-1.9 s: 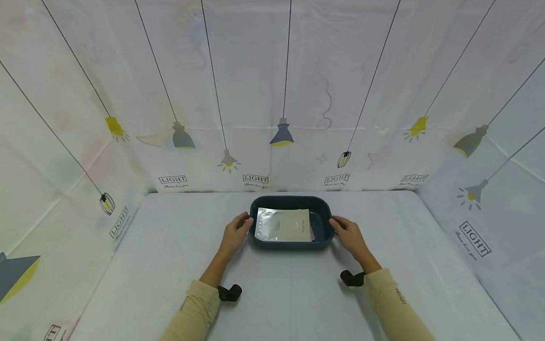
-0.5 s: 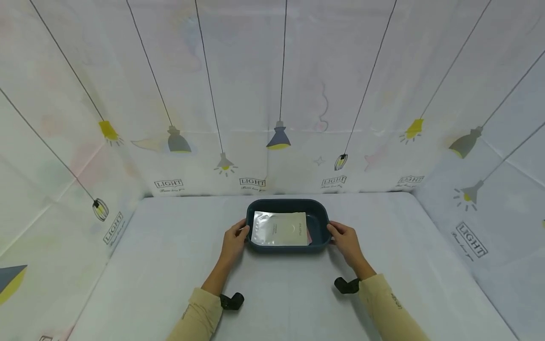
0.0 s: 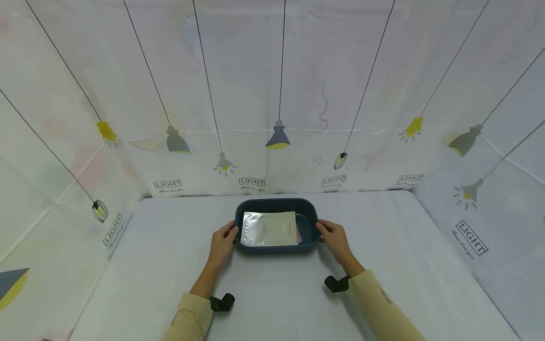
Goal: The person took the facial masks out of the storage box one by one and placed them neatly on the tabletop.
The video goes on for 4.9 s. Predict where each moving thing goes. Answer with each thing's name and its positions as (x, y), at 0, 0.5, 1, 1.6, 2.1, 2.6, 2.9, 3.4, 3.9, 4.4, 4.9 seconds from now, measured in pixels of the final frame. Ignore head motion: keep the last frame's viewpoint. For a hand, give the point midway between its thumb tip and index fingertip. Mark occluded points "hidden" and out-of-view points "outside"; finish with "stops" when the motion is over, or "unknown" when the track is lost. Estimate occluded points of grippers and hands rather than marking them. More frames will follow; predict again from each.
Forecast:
dark teal storage box: (277, 225) (259, 226) (240, 228) (229, 228) stops
cream and silver mask packet: (269, 228) (252, 230) (233, 231) (222, 231) stops
left hand: (244, 222) (226, 225) (207, 226) (196, 226) stops
right hand: (322, 220) (304, 221) (287, 221) (276, 221) (276, 222) (276, 223) (278, 222) (277, 212) (265, 210) (255, 219) (253, 223)

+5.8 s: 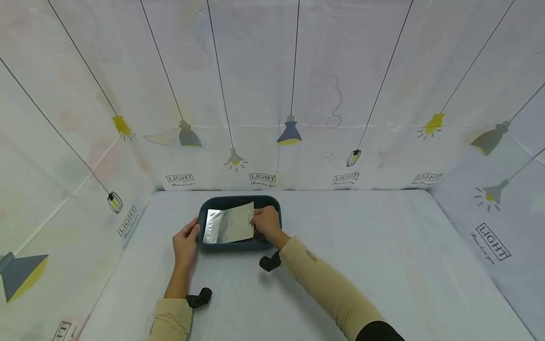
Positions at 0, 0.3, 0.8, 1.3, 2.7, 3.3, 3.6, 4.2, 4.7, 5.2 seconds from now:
cream and silver mask packet: (230, 224) (231, 222) (234, 221) (246, 214) (306, 200) (310, 207) (312, 210) stops
right hand: (259, 220) (261, 215) (266, 211) (276, 205) (337, 196) (340, 204) (340, 207) (342, 208) (345, 211) (338, 204)

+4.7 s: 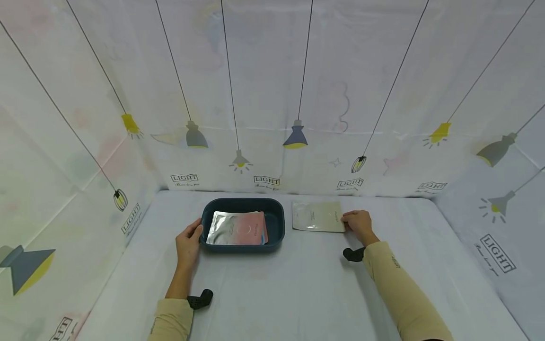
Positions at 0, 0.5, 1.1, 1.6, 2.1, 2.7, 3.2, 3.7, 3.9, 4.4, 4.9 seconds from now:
pink and silver mask packet: (236, 228) (236, 228) (236, 228) (236, 228) (236, 228) (240, 228) (237, 227) (238, 225) (244, 222) (260, 214) (287, 205)
right hand: (348, 216) (342, 209) (313, 201) (288, 204) (269, 213) (265, 227) (263, 226) (265, 218) (270, 215) (287, 207) (316, 200)

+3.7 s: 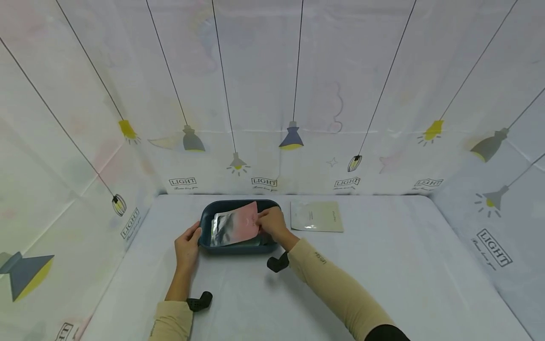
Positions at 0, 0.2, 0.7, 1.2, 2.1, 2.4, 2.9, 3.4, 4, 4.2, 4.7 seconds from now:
pink and silver mask packet: (234, 225) (240, 222) (257, 214) (284, 205) (336, 203) (348, 206) (365, 210) (372, 217) (366, 219) stops
right hand: (263, 219) (268, 216) (285, 207) (313, 200) (365, 200) (378, 203) (393, 208) (400, 213) (398, 217) (394, 214) (366, 200)

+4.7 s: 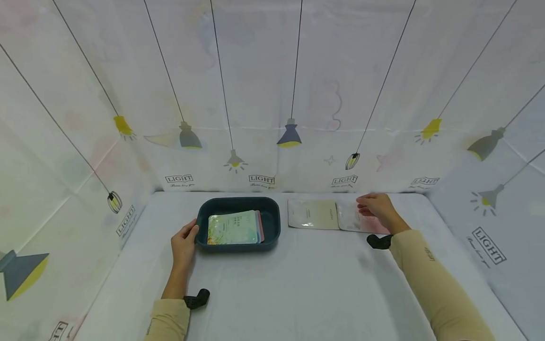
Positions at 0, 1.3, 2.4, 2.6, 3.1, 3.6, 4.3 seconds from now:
green floral mask packet: (232, 228) (232, 228) (228, 226) (233, 223) (251, 214) (279, 211) (314, 234)
right hand: (363, 198) (265, 214) (254, 223) (258, 218) (277, 208) (307, 207) (343, 232)

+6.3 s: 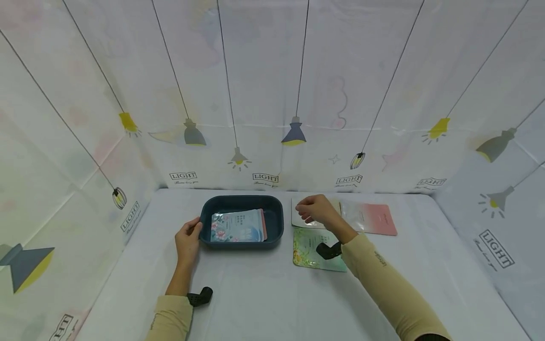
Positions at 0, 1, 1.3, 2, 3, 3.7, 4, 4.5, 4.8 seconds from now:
blue floral mask packet: (237, 226) (237, 226) (235, 225) (230, 224) (235, 220) (252, 217) (254, 216) (258, 217) (262, 216)
right hand: (303, 206) (262, 220) (261, 223) (258, 219) (262, 215) (273, 210) (276, 209) (282, 208) (286, 207)

